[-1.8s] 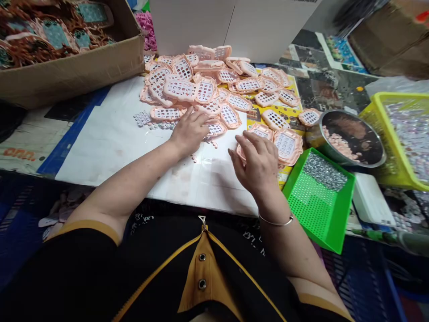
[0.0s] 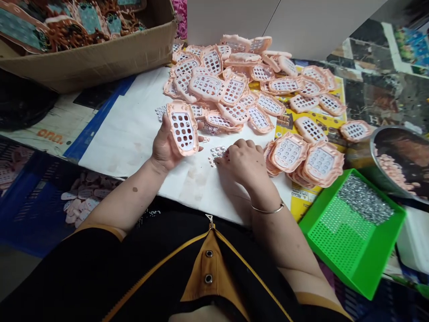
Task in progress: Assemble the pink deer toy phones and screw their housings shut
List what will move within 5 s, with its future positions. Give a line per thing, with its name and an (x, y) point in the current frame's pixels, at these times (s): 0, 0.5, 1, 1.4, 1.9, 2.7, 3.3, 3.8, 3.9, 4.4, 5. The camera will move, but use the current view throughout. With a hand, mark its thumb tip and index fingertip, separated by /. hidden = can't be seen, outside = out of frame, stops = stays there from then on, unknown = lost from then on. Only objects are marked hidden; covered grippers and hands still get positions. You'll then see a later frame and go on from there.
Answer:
pink toy phone front shell: (182, 128) (187, 135) (195, 162) (200, 160) (202, 163) (188, 151) (186, 161) (184, 157) (186, 157) (291, 149) (291, 153)
pink toy phone front shell: (236, 111) (236, 111) (236, 111) (236, 111) (236, 111) (236, 111) (236, 111) (236, 111) (236, 111) (236, 111) (224, 103)
white button keypad: (218, 154) (219, 153) (205, 156) (199, 160) (201, 162) (187, 150) (185, 161) (184, 157) (186, 156) (291, 147) (291, 153)
small pink button strip: hidden hidden hidden (243, 159) (243, 159) (236, 157) (219, 170) (189, 176) (189, 177) hidden hidden
left hand: (167, 107)/(193, 112) (178, 119)/(193, 117) (188, 152)/(197, 145) (200, 163)/(204, 142) (193, 161)/(203, 144) (166, 132)/(194, 131) (173, 148)/(201, 143) (172, 140)/(199, 140) (174, 140)/(200, 141) (179, 136)/(200, 140) (176, 134)/(195, 142)
right hand: (218, 156)/(227, 156) (220, 158)/(220, 149) (209, 155)/(200, 149) (204, 175)/(194, 156) (209, 176)/(198, 161) (240, 157)/(231, 150) (221, 166)/(220, 166) (202, 184)/(188, 175) (198, 185)/(188, 176) (294, 164)/(285, 166) (227, 110)/(225, 117)

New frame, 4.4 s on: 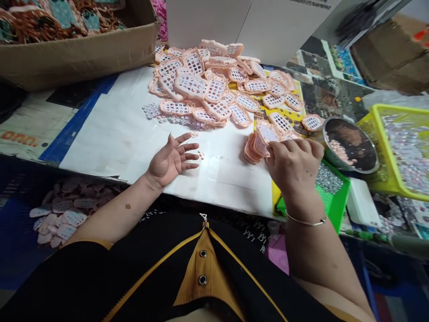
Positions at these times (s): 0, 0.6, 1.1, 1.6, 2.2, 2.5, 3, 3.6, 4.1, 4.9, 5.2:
pink toy phone front shell: (217, 108) (209, 101) (194, 129) (175, 140) (170, 139) (173, 141) (177, 144) (178, 144) (172, 144) (173, 144) (176, 146)
white button keypad: hidden hidden hidden hidden hidden hidden hidden hidden hidden (205, 123) (200, 132)
small pink button strip: hidden hidden hidden hidden (207, 154) (210, 151) (184, 157) (179, 160) (177, 157) (178, 158) (178, 162)
left hand: (172, 130)/(191, 135) (169, 129)/(187, 136) (160, 128)/(196, 136) (152, 129)/(185, 128) (151, 128)/(178, 128) (156, 127)/(181, 127) (165, 128)/(184, 127) (165, 129)/(182, 127) (156, 129)/(173, 126) (159, 129)/(176, 131) (163, 130)/(181, 133)
right hand: (272, 149)/(265, 153) (212, 108)/(211, 114) (200, 137)/(197, 136) (203, 160)/(195, 158) (209, 153)/(206, 152) (211, 154)/(204, 150) (188, 156)/(186, 156) (184, 159)/(177, 161) (195, 158)/(184, 145) (207, 116)/(208, 124) (204, 128)/(207, 132)

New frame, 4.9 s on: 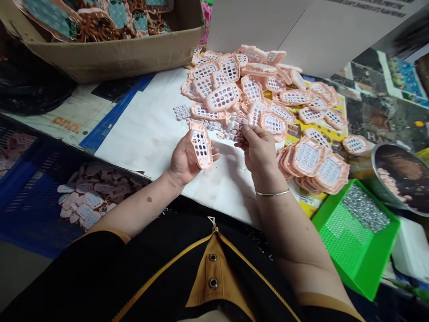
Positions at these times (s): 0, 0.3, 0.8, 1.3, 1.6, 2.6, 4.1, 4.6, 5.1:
pink toy phone front shell: (200, 146) (203, 148) (212, 152) (205, 148) (205, 149) (223, 144) (314, 155) stops
pink toy phone front shell: hidden hidden hidden hidden hidden hidden (260, 83) (226, 98) (192, 113)
white button keypad: (234, 129) (229, 138) (216, 151) (206, 147) (204, 147) (224, 144) (314, 155) stops
left hand: (191, 130)/(206, 134) (196, 132)/(211, 136) (215, 143)/(216, 144) (202, 134)/(211, 138) (204, 136)/(214, 142) unknown
right hand: (242, 123)/(239, 131) (239, 135)/(239, 139) (217, 150)/(212, 147) (203, 173)/(203, 146) (195, 180)/(200, 146) (219, 171)/(204, 157) (259, 107)/(251, 107) (242, 142)/(233, 135) (220, 136)/(221, 138)

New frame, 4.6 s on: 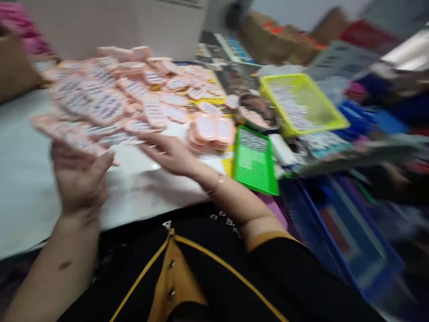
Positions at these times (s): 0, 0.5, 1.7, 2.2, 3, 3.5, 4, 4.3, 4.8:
pink toy phone front shell: (93, 121) (58, 154) (71, 157) (62, 156) (87, 161) (105, 165) (108, 164) (98, 165) (96, 167)
white button keypad: hidden hidden (114, 146) (118, 147) (121, 151) (114, 163) (113, 164) (108, 167) (98, 166)
right hand: (135, 153)/(128, 151) (131, 152)/(136, 153) (122, 153)/(118, 149) (126, 144)/(124, 144) (135, 153)/(132, 153) (121, 154)/(128, 155) (122, 157)/(126, 159) (120, 160)/(119, 162) (106, 197)/(97, 167)

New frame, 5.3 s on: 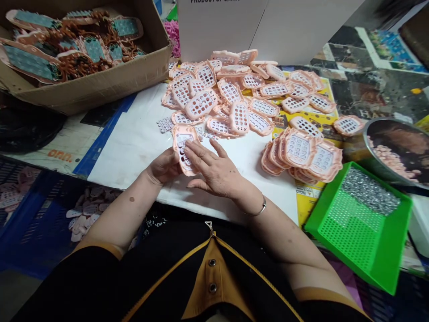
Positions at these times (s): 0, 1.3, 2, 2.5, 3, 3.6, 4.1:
pink toy phone front shell: (186, 150) (252, 142) stops
pink toy phone front shell: (186, 118) (186, 118) (203, 116) (210, 138) (210, 137) (194, 144) (185, 140)
white button keypad: (187, 149) (252, 141) stops
left hand: (181, 153)/(198, 144) (214, 148)/(218, 139) (203, 117)/(194, 118) (209, 155)/(196, 151) (182, 118)/(205, 111) (179, 122)/(205, 131) (178, 123)/(191, 130)
right hand: (185, 188)/(181, 150) (232, 152)/(230, 151) (213, 152)/(209, 148) (216, 149)/(212, 138) (221, 151)/(213, 148) (228, 138)/(223, 139) (222, 144)/(219, 141)

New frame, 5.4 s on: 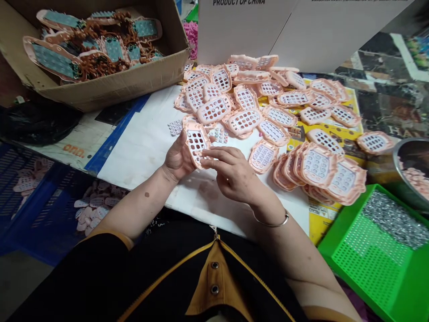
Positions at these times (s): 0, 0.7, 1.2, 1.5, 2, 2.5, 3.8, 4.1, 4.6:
pink toy phone front shell: (196, 143) (199, 145) (198, 144) (196, 141) (194, 136) (196, 137) (208, 155) (206, 154) (262, 154)
white button keypad: (219, 135) (219, 135) (219, 135) (219, 135) (212, 135) (215, 142) (208, 153) (206, 153) (263, 151)
small pink button strip: (202, 159) (205, 160) (202, 160) (201, 155) (202, 148) (203, 149) hidden hidden hidden
left hand: (186, 126)/(206, 133) (191, 131)/(208, 134) (187, 126)/(205, 131) (183, 122)/(201, 127) (181, 120)/(196, 121) (182, 122)/(196, 118) (204, 145)/(218, 143) (200, 140)/(217, 141) (219, 153)/(219, 145)
right hand: (218, 173)/(197, 163) (209, 159)/(203, 157) (220, 168)/(199, 163) (226, 162)/(208, 153) (221, 139)/(219, 136) (220, 148)/(218, 145) (211, 167)/(205, 154) (201, 180)/(203, 155) (259, 157)/(260, 143)

